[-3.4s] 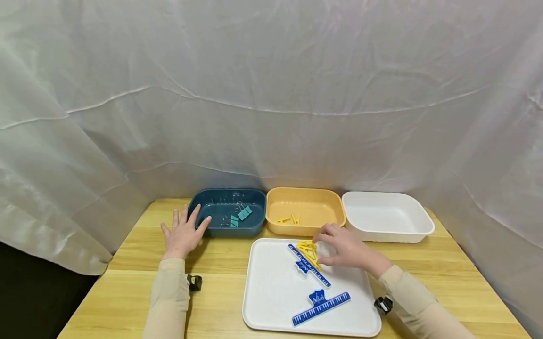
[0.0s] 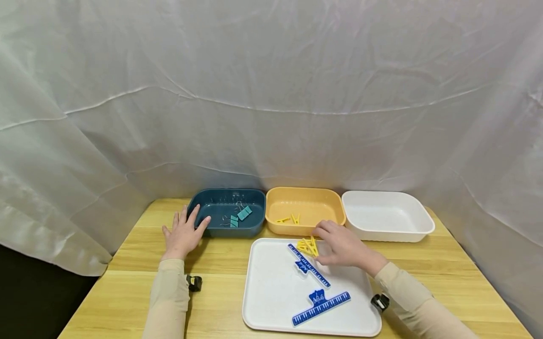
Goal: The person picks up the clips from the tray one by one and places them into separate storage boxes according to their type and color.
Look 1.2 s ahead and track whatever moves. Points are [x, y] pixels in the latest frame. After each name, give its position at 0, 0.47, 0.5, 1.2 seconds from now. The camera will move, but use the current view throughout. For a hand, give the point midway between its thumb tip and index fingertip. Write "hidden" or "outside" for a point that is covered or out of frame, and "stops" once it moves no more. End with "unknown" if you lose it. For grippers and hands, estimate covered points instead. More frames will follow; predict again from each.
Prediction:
yellow clothespin: [313, 248] [310, 238] [310, 238] [310, 223]
right hand: [313, 246] [313, 239] [313, 238] [313, 225]

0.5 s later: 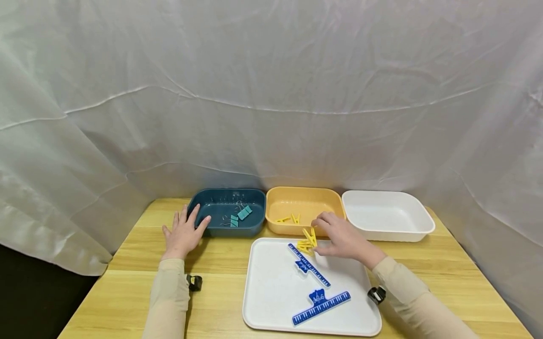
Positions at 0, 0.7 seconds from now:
yellow clothespin: [311, 237] [310, 223]
right hand: [313, 238] [313, 225]

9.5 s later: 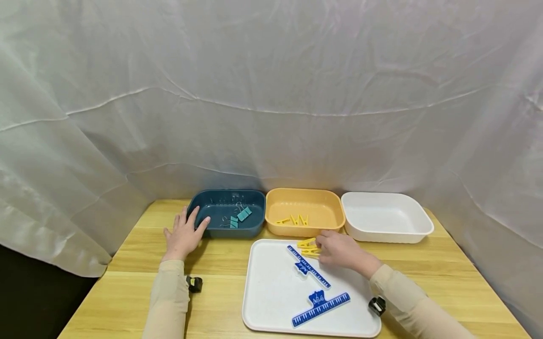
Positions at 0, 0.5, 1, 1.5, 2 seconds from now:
yellow clothespin: [311, 252] [309, 247] [308, 240] [309, 231] [308, 223]
right hand: [321, 254] [319, 248] [317, 242] [318, 234] [317, 226]

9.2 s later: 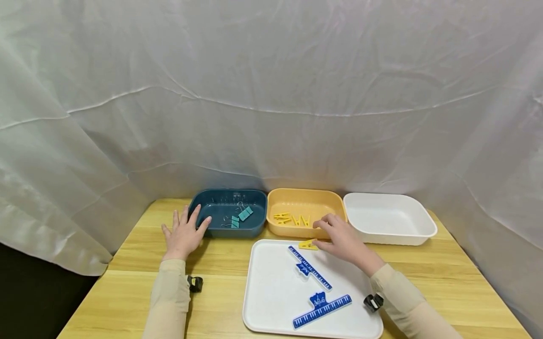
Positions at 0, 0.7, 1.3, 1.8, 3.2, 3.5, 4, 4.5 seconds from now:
yellow clothespin: [308, 245] [308, 245] [309, 246] [310, 247] [312, 246] [311, 240] [309, 234] [309, 225]
right hand: [314, 236] [315, 249] [315, 251] [315, 251] [318, 246] [317, 240] [316, 233] [315, 224]

